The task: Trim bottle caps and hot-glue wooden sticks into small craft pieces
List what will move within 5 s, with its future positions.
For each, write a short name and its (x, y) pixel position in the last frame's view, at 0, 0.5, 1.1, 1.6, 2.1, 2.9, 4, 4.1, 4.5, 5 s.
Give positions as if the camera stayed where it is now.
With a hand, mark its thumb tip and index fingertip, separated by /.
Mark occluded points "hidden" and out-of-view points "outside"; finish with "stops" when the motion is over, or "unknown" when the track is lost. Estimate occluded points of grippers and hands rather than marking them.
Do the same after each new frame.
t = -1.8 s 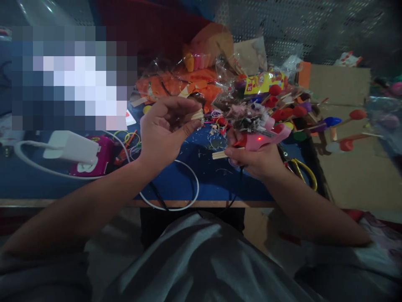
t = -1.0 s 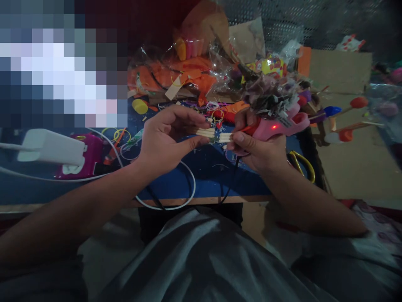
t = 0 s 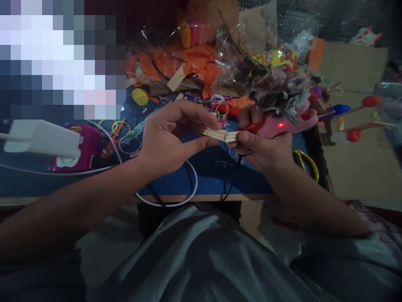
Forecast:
pink hot glue gun: (279, 123) (277, 123) (274, 124) stops
left hand: (223, 146)/(217, 124) (224, 148)/(218, 125) (223, 147)/(219, 127) (223, 146)/(216, 126) (224, 147)/(218, 128) (226, 147)/(218, 129) (226, 154)/(219, 128) (225, 151)/(218, 128) (226, 147)/(218, 129) (226, 148)/(217, 128)

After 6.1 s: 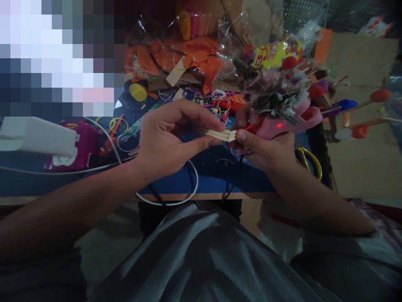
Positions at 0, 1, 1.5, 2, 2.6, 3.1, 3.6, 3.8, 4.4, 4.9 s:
pink hot glue gun: (278, 123) (276, 122) hidden hidden (271, 121) (271, 121) (271, 120) (271, 120) (269, 116) (265, 117)
flat wooden stick piece: (217, 134) (215, 132) (215, 131) (219, 133) (220, 134) (220, 134) (219, 133) (219, 132) (214, 119) (213, 118)
flat wooden stick piece: (232, 135) (230, 134) hidden hidden (229, 133) (229, 132) (229, 131) (229, 131) (229, 127) (223, 121)
left hand: (227, 144)/(221, 128) (223, 144)/(220, 122) (226, 144)/(219, 121) (224, 142)/(225, 131) (224, 142)/(223, 133) (224, 143)/(227, 134) (225, 141)/(228, 134) (226, 140)/(226, 133) (222, 132)/(214, 110) (220, 133)/(214, 103)

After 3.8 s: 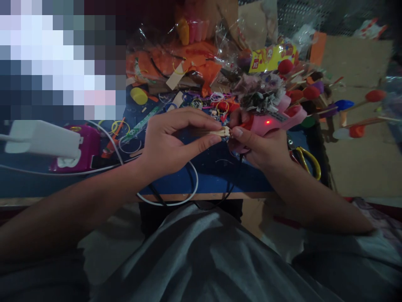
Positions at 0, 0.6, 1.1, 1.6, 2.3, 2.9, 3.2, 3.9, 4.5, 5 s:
pink hot glue gun: (267, 121) (265, 117) (262, 118) (262, 120) (268, 117) (266, 117) (264, 118) (267, 116) (268, 110) (263, 112)
flat wooden stick piece: (217, 133) (212, 121) (211, 120) (210, 118) (211, 123) (211, 124) (211, 126) (211, 124) (198, 125) (203, 132)
flat wooden stick piece: (227, 132) (227, 128) (221, 123) (221, 123) (224, 124) (223, 124) (225, 126) (225, 124) (224, 111) (230, 120)
left hand: (223, 141)/(224, 133) (220, 132)/(212, 111) (218, 133)/(212, 105) (216, 131)/(218, 104) (222, 135)/(221, 117) (222, 138)/(221, 112) (222, 138)/(222, 118) (224, 132)/(218, 119) (216, 113)/(205, 103) (221, 123)/(214, 112)
right hand: (230, 131)/(237, 128) (235, 119)/(238, 122) (223, 133)/(232, 121) (220, 137)/(230, 122) (229, 130)/(241, 120) (225, 130)/(240, 122) (224, 131)/(236, 126) (234, 121)/(242, 118) (228, 120)/(234, 107) (222, 123)/(226, 120)

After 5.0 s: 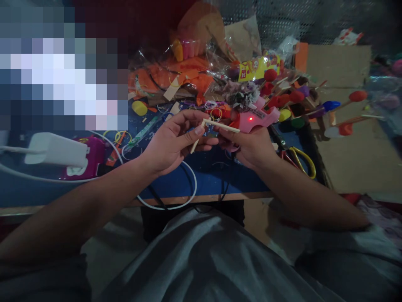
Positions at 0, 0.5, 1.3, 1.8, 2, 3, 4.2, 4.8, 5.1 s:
pink hot glue gun: (250, 117) (259, 112) (255, 117) (252, 121) (253, 121) (250, 123) stops
flat wooden stick piece: (197, 138) (192, 131) (203, 129) (205, 133) (206, 134) stops
flat wooden stick piece: (222, 126) (216, 115) (218, 127) (215, 131) (216, 132) stops
left hand: (212, 129)/(206, 119) (205, 119)/(198, 109) (215, 134)/(208, 123) (215, 139)/(212, 121) (215, 140)/(212, 123) (213, 144)/(210, 128) stops
right hand: (214, 128)/(219, 125) (224, 117)/(237, 113) (224, 123)/(228, 121) (218, 130)/(224, 127) (218, 132)/(225, 127) (216, 135)/(221, 129) stops

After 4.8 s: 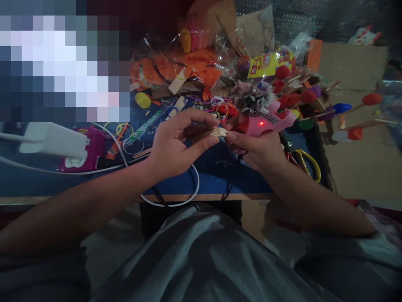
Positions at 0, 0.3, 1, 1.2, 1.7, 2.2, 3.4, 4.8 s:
flat wooden stick piece: (214, 133) (214, 133) (215, 133) (216, 135) (216, 132) (212, 128) (195, 123) (195, 124)
flat wooden stick piece: (223, 133) (222, 132) (222, 133) (223, 135) (229, 131) (228, 128) (217, 111) (217, 112)
left hand: (221, 143)/(218, 126) (221, 142)/(217, 126) (220, 141)/(228, 129) (219, 141)/(228, 134) (220, 137)/(224, 130) (224, 135)/(220, 126) (206, 109)/(200, 104) (206, 111)/(201, 104)
right hand: (223, 134)/(229, 126) (221, 133)/(228, 126) (222, 134)/(229, 127) (222, 134)/(227, 128) (234, 121)/(236, 122) (236, 112)/(241, 114) (234, 112)/(242, 115) (229, 119)/(240, 118)

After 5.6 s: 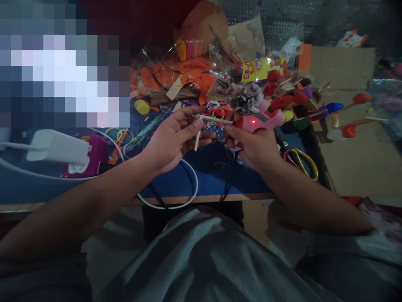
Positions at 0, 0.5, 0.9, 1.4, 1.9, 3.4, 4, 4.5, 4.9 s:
pink hot glue gun: (252, 121) (254, 117) (253, 117) (250, 117) (247, 118) (249, 118) (255, 102) (324, 98) (300, 141)
flat wooden stick piece: (198, 136) (212, 124) (208, 114) (211, 110) (207, 110) (204, 113) (182, 92) (186, 93) (194, 98)
flat wooden stick piece: (217, 120) (223, 120) (220, 124) (218, 125) (216, 126) (216, 124) (206, 113) (206, 113) (211, 120)
left hand: (209, 117)/(204, 111) (215, 141)/(208, 115) (215, 130)/(205, 123) (218, 141)/(205, 121) (219, 135)/(203, 123) (217, 132)/(200, 121) (192, 106)/(190, 107) (196, 105)/(191, 106) (197, 113)/(195, 112)
right hand: (219, 126)/(231, 122) (223, 121)/(234, 120) (223, 124)/(233, 122) (223, 126)/(231, 123) (220, 128)/(229, 122) (221, 125)/(230, 121) (234, 121)/(245, 112) (292, 115)/(316, 101) (285, 150)/(297, 134)

